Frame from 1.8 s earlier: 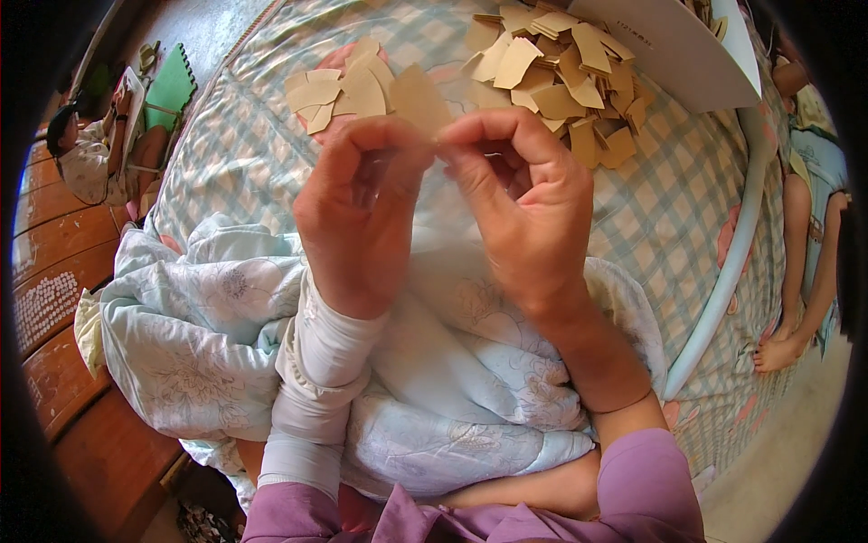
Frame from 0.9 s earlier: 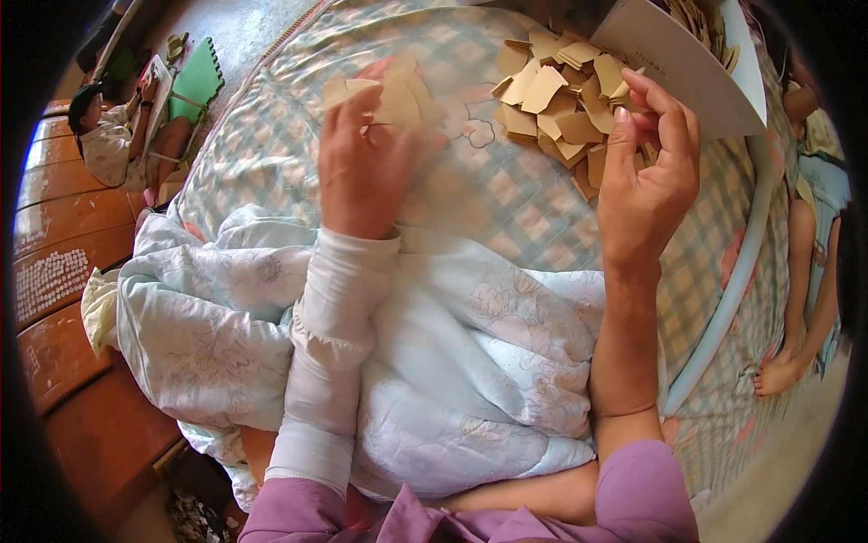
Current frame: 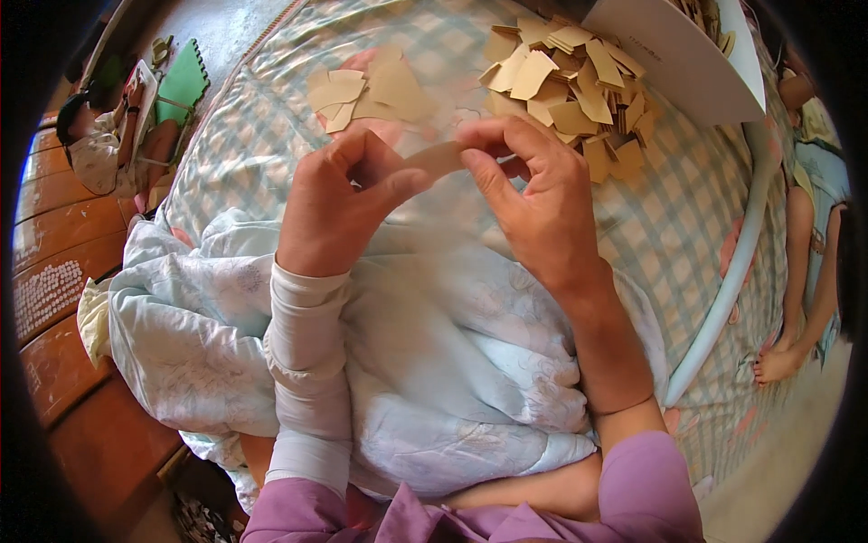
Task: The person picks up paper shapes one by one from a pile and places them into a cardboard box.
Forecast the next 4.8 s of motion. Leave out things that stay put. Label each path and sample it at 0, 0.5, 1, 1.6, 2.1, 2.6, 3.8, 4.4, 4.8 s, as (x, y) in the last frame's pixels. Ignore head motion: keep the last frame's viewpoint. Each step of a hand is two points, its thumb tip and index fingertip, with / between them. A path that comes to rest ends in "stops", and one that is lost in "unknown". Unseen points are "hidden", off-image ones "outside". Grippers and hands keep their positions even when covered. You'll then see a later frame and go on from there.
tan paper shape: (435, 160) (463, 110) (429, 106) (430, 108) (439, 102) (448, 129) hidden hidden hidden
tan paper shape: hidden hidden hidden hidden hidden hidden (417, 175) (446, 129) (435, 108)
left hand: (420, 170)/(397, 177) (382, 126)/(370, 118) (443, 159)/(435, 129) (433, 156)/(426, 129) (438, 161)/(429, 142) (428, 153)/(424, 147) (392, 166)/(385, 162) (378, 125)/(363, 97) (439, 156)/(434, 137)
right hand: (477, 147)/(467, 127) (495, 125)/(488, 134) (470, 146)/(477, 128) (468, 156)/(467, 136) (471, 154)/(478, 146) (480, 151)/(481, 145) (572, 115)/(560, 86) (479, 149)/(483, 140) (472, 158)/(479, 137)

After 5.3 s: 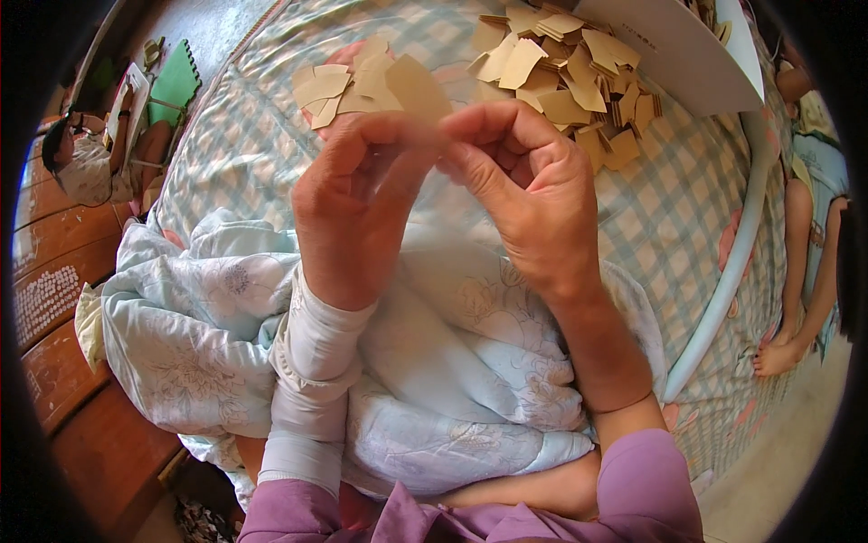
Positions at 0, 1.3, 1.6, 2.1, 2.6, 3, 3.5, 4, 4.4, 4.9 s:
tan paper shape: (418, 92) (421, 101) (427, 113) (564, 60) stops
tan paper shape: hidden hidden hidden (389, 150) (412, 141) (438, 138) (402, 99) (404, 94) (420, 104) (418, 94)
left hand: (424, 152)/(415, 134) (420, 156)/(405, 136) (417, 152)/(409, 141) (380, 168)/(372, 141) (388, 157)/(378, 152) (366, 138)/(361, 121) (421, 148)/(391, 109) (403, 143)/(396, 121) (418, 152)/(412, 132) (419, 161)/(407, 139)
right hand: (454, 142)/(448, 128) (453, 151)/(458, 138) (460, 151)/(466, 132) (601, 80)/(606, 64) (449, 150)/(440, 121) (477, 118)/(475, 120) (448, 158)/(438, 140) (450, 142)/(451, 121) (449, 149)/(447, 131) (447, 150)/(449, 139)

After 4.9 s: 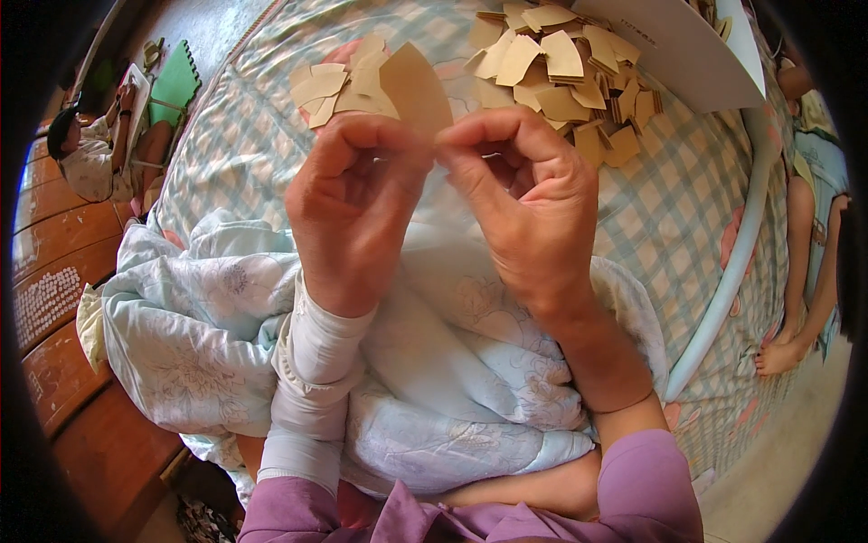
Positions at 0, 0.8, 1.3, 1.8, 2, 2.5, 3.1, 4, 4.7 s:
tan paper shape: (416, 91) (422, 99) (529, 67) (517, 59) stops
tan paper shape: hidden hidden (404, 159) (399, 129) (445, 113) (418, 119) (422, 93) (411, 100) (418, 109)
left hand: (418, 158)/(405, 137) (421, 154)/(408, 137) (367, 127)/(348, 112) (393, 163)/(413, 144) (370, 125)/(342, 88) (398, 150)/(407, 132) (423, 155)/(418, 138) (420, 158)/(404, 138) (417, 155)/(405, 140)
right hand: (446, 147)/(448, 136) (447, 151)/(450, 135) (550, 93)/(550, 76) (456, 154)/(446, 133) (458, 141)/(472, 124) (447, 148)/(467, 129) (451, 155)/(449, 127) (457, 152)/(459, 135) (458, 152)/(454, 137)

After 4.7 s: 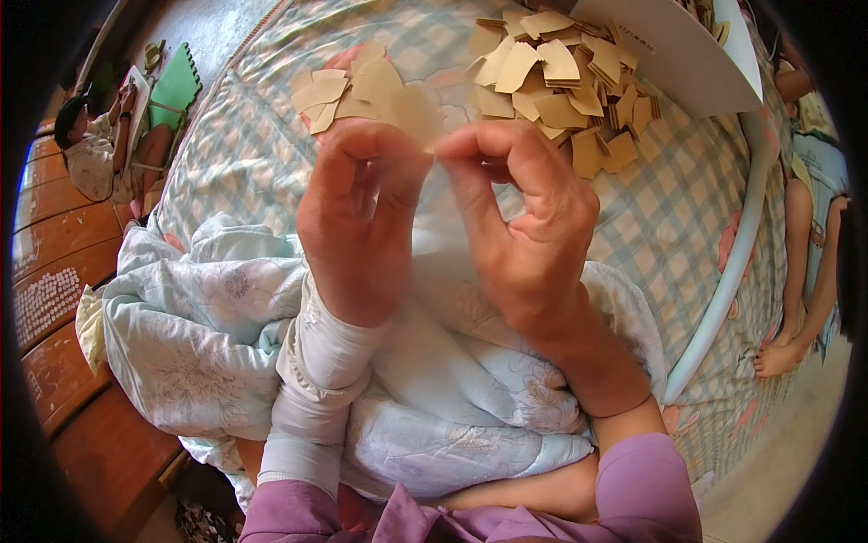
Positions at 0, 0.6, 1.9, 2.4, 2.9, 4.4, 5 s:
tan paper shape: (416, 117) (424, 137) hidden hidden hidden hidden hidden
tan paper shape: hidden hidden (418, 102) (413, 113) (415, 101) (420, 140) (427, 135)

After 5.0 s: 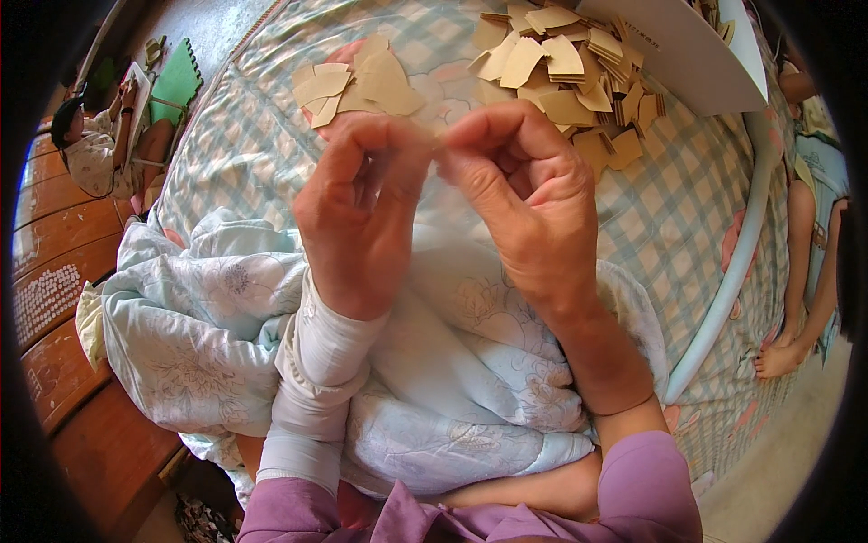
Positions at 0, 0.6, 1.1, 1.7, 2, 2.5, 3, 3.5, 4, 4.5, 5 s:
tan paper shape: (431, 129) (414, 113) (423, 115) (425, 99) (421, 106) (424, 111) (420, 125) (523, 61) hidden hidden hidden
tan paper shape: hidden hidden hidden hidden hidden hidden hidden hidden hidden (358, 136) (428, 124)
left hand: (414, 155)/(408, 137) (410, 151)/(401, 141) (415, 151)/(407, 142) (415, 155)/(401, 139) (413, 154)/(399, 123) (412, 152)/(402, 126) (421, 152)/(405, 131) (359, 117)/(349, 96) (416, 114)/(401, 81) (301, 102)/(316, 99) (361, 104)/(341, 97)
right hand: (452, 147)/(453, 137) (449, 151)/(448, 136) (454, 151)/(457, 139) (454, 150)/(459, 135) (454, 143)/(455, 125) (455, 137)/(457, 120) (451, 143)/(441, 137) (534, 100)/(534, 78) (536, 108)/(521, 94) (451, 143)/(449, 119) (454, 136)/(461, 127)

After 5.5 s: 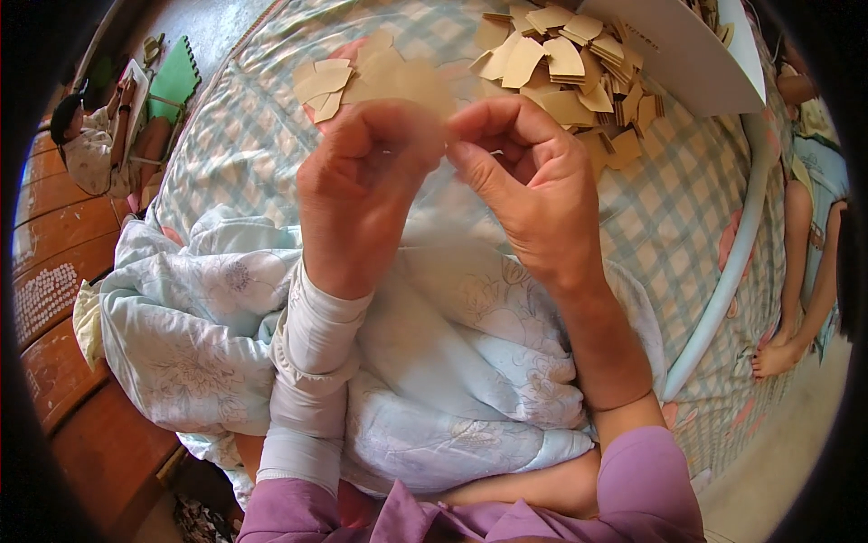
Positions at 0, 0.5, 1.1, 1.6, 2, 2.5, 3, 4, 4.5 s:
tan paper shape: (420, 92) (412, 87) (430, 103) (428, 105) (429, 95) (442, 131) hidden hidden hidden
tan paper shape: hidden hidden hidden hidden hidden hidden (394, 177) (391, 118) (422, 93)
left hand: (427, 147)/(423, 124) (422, 146)/(417, 120) (426, 152)/(419, 135) (418, 150)/(409, 131) (424, 156)/(410, 136) (416, 140)/(412, 130) (373, 165)/(356, 135) (381, 122)/(373, 92) (424, 154)/(421, 138)
right hand: (457, 143)/(455, 127) (452, 142)/(448, 124) (469, 143)/(470, 135) (458, 145)/(464, 132) (458, 148)/(463, 135) (474, 136)/(474, 126) (519, 118)/(510, 100) (436, 169)/(435, 155) (459, 145)/(457, 129)

